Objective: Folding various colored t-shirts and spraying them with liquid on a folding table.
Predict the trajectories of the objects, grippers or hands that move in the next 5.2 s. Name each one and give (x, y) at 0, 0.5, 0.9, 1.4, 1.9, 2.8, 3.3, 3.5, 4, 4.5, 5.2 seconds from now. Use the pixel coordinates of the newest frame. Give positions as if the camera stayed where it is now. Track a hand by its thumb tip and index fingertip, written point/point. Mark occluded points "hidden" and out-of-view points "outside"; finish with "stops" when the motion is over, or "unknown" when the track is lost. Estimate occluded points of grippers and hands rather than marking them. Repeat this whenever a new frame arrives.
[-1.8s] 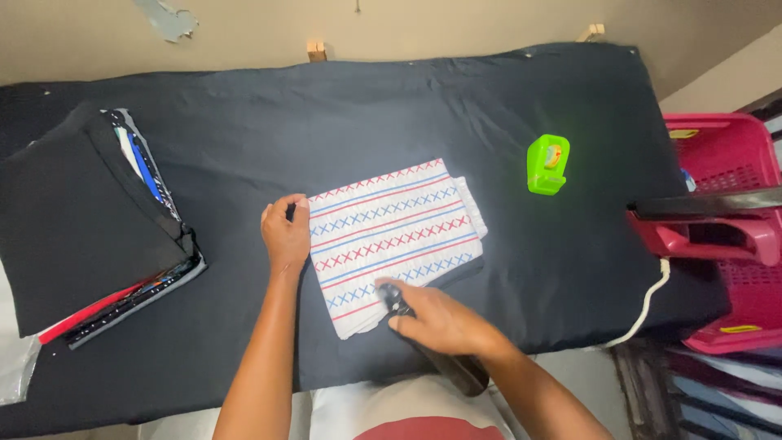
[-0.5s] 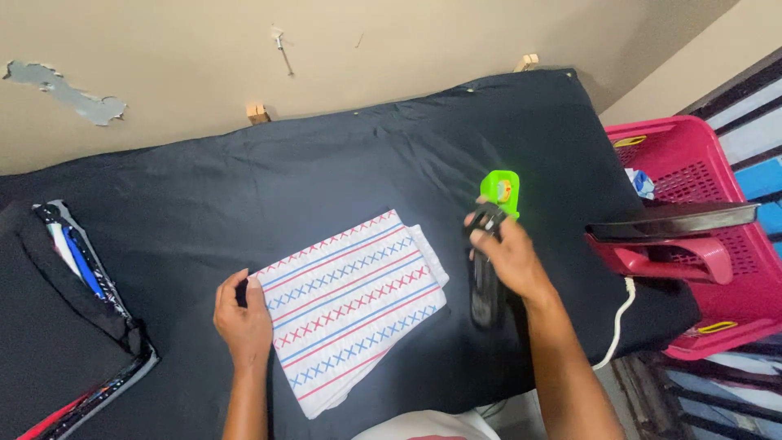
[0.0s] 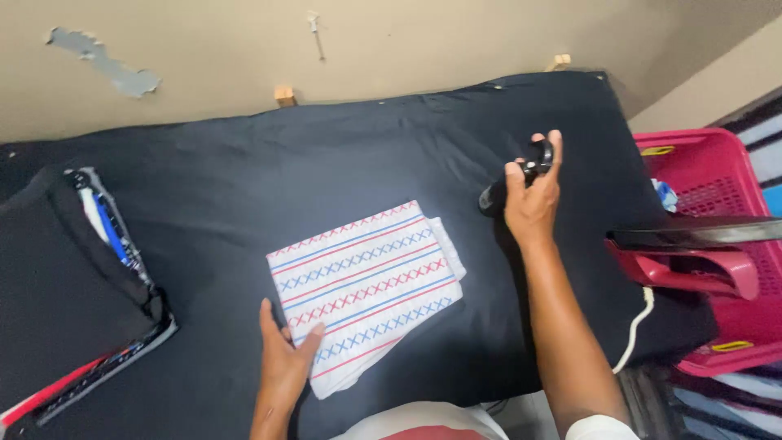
folded black garment: (64, 291) (64, 291) (64, 291) (64, 291) (64, 291) (24, 291) (9, 293) (13, 281) (93, 284) (327, 297) (378, 307)
left hand: (322, 324)/(266, 305) (308, 341)/(243, 311) (303, 348)/(251, 314) (324, 291)/(300, 259) (303, 332)/(277, 296) (145, 365)/(151, 344) (15, 330)/(53, 297) outside/(9, 311) (20, 389)/(46, 352) (237, 344)/(239, 295) (299, 333)/(259, 286)
right hand: (509, 166)/(555, 132) (468, 236)/(488, 212) (429, 287)/(456, 247) (337, 283)/(340, 246) (402, 240)/(416, 209) (119, 300)/(112, 291) (116, 308)/(96, 294) (128, 309)/(105, 305) (199, 226)/(175, 229) (447, 264)/(426, 235) (476, 274)/(450, 249)

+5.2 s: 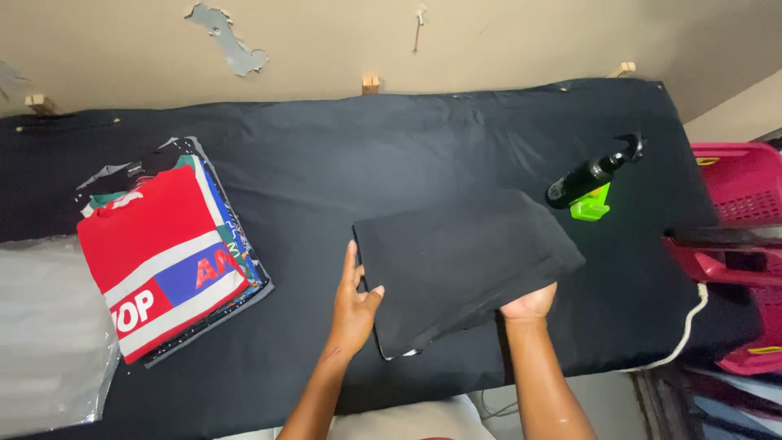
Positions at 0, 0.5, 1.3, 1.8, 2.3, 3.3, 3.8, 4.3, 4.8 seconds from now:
black spray bottle: (590, 176) (590, 176) (590, 176) (590, 176) (590, 176) (590, 176) (590, 176) (579, 180) (600, 218)
left hand: (381, 287)/(343, 241) (377, 293)/(373, 253) (380, 334)/(370, 274) (389, 311)/(376, 274) (385, 319)/(383, 274) (454, 290)/(424, 243) (451, 278)/(421, 238) (430, 325)/(394, 286) (420, 349)/(383, 312)
right hand: (549, 246)/(522, 223) (595, 261)/(548, 231) (542, 261)/(550, 234) (559, 259)/(565, 232) (554, 269)/(555, 246) (540, 219)/(551, 198) (493, 246)/(502, 218) (602, 158)/(656, 129) (617, 180)/(638, 142)

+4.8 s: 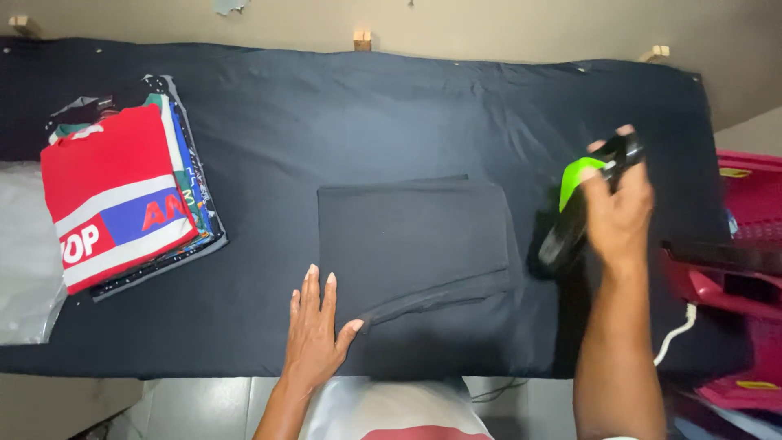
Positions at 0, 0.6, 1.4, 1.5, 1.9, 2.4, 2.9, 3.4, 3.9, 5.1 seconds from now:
black spray bottle: (580, 214) (400, 326) (491, 302) (498, 315) (466, 353) (396, 378) (481, 351) (537, 296) (520, 254) (579, 164)
left hand: (359, 319)/(330, 277) (344, 241)/(341, 210) (346, 226)/(338, 194) (345, 225)/(338, 193) (344, 225)/(338, 195) (346, 226)/(340, 194) (390, 247)/(381, 207) (499, 255)/(492, 209) (493, 244)/(471, 191) (361, 230)/(323, 202)
right hand: (591, 170)/(622, 130) (373, 282)/(374, 251) (490, 253)/(491, 239) (493, 268)/(493, 260) (450, 312)/(457, 273) (361, 354)/(359, 303) (466, 311)/(476, 272) (531, 252)/(528, 217) (504, 214)/(495, 193) (597, 138)/(656, 101)

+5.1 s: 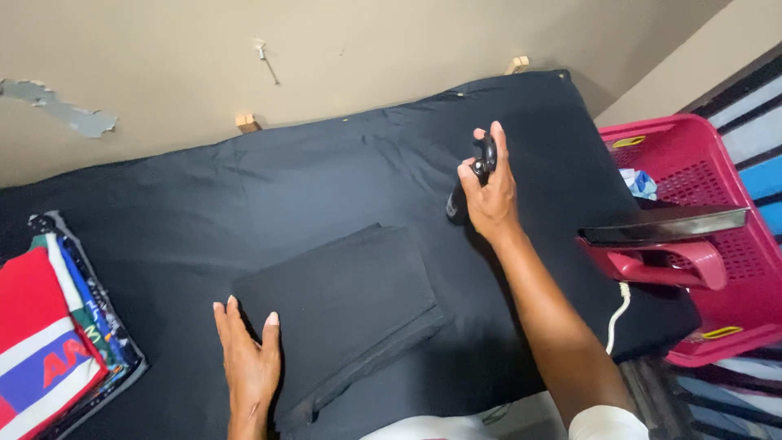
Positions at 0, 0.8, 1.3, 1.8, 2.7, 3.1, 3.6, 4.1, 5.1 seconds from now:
red t-shirt with white and blue band: (37, 342) (37, 342) (37, 342) (37, 342) outside (11, 333) (19, 339) (214, 275) (341, 301)
left hand: (273, 317)/(229, 299) (285, 364)/(248, 341) (217, 383)/(183, 363) (98, 403)/(90, 389) (20, 413)/(32, 381) (19, 374)/(38, 352) outside (108, 360)/(119, 329) (274, 341)/(258, 303)
right hand: (464, 167)/(499, 124) (344, 304)/(337, 272) (377, 259)/(385, 229) (91, 391)/(60, 373) (18, 374)/(11, 363) (8, 398)/outside (49, 339)/(34, 359) (251, 260)/(228, 259) (378, 280)/(374, 255)

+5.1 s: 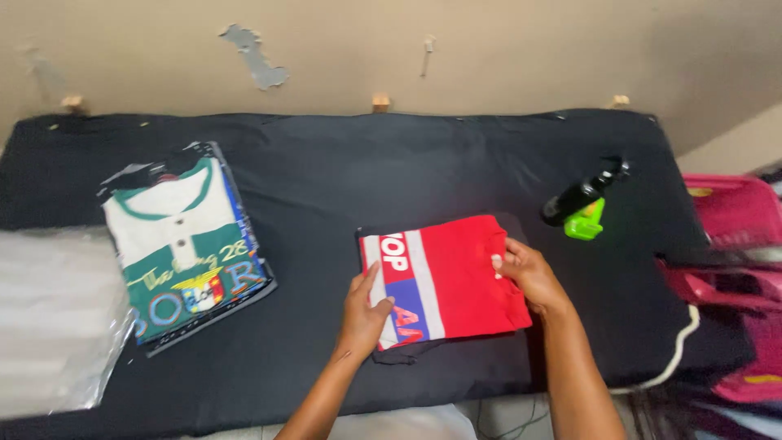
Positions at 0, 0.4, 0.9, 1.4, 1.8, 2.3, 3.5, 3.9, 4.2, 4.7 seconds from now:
black spray bottle: (582, 196) (582, 196) (582, 196) (582, 196) (579, 192) (580, 230) (505, 289) (536, 363) (542, 381) (512, 393)
left hand: (389, 299)/(377, 263) (386, 297)/(371, 266) (406, 292)/(382, 265) (443, 268)/(421, 239) (441, 268)/(418, 239) (404, 258)/(389, 235) (369, 233)/(368, 234) (408, 240)/(399, 217) (501, 329)/(519, 279) (527, 291)/(533, 278)
right hand: (492, 262)/(485, 241) (493, 290)/(491, 241) (527, 253)/(533, 227) (482, 279)/(486, 243) (587, 178)/(643, 154) (587, 196)/(599, 175) (500, 238)/(490, 248) (531, 306)/(513, 306) (552, 332)/(542, 304) (522, 350)/(513, 321)

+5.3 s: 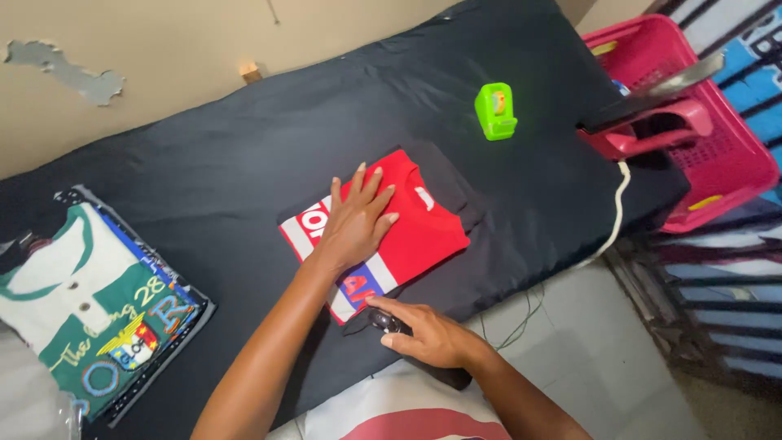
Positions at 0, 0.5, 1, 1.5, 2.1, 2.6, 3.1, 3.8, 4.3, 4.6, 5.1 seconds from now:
black spray bottle: (425, 351) (423, 345) (468, 266) (452, 214) (472, 91) stops
red t-shirt with white and blue band: (373, 235) (373, 235) (373, 235) (373, 235) (373, 235) (373, 235) (359, 244) (362, 244) stops
left hand: (395, 218)/(392, 188) (378, 245)/(366, 205) (421, 245)/(393, 206) (443, 233)/(404, 194) (454, 219)/(416, 181) (286, 244)/(267, 225) (269, 231)/(268, 240) (339, 340)/(317, 321) (336, 329)/(332, 325) (341, 334)/(326, 326) (331, 258)/(292, 232)
right hand: (387, 340)/(370, 297) (387, 326)/(372, 291) (441, 228)/(428, 204) (416, 184)/(411, 188) (471, 66)/(499, 17) (484, 100)/(537, 70) (380, 164)/(380, 141) (447, 281)/(444, 245) (461, 242)/(460, 241) (468, 246)/(459, 239) (380, 248)/(370, 219)

